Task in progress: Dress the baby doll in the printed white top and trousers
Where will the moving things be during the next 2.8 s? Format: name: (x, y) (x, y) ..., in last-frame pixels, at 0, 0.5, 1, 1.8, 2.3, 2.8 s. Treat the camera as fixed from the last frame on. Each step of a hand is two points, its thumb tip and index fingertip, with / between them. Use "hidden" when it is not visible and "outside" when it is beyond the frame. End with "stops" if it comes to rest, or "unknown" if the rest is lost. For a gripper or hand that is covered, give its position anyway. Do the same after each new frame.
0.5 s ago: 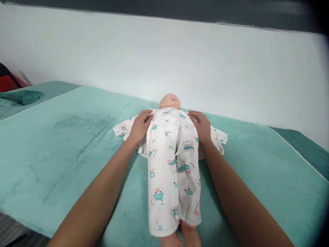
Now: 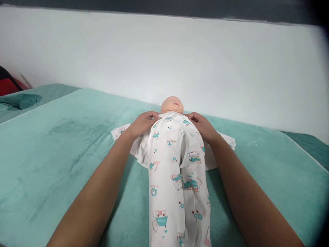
printed white baby trousers: (178, 172) (177, 171) (177, 169) (183, 193) (186, 200) (189, 197)
left hand: (160, 117)/(157, 121) (157, 115)/(159, 117) (151, 140)/(155, 130) outside outside outside
right hand: (186, 119)/(189, 123) (186, 116)/(187, 118) (198, 140)/(197, 128) outside/(206, 244) outside outside

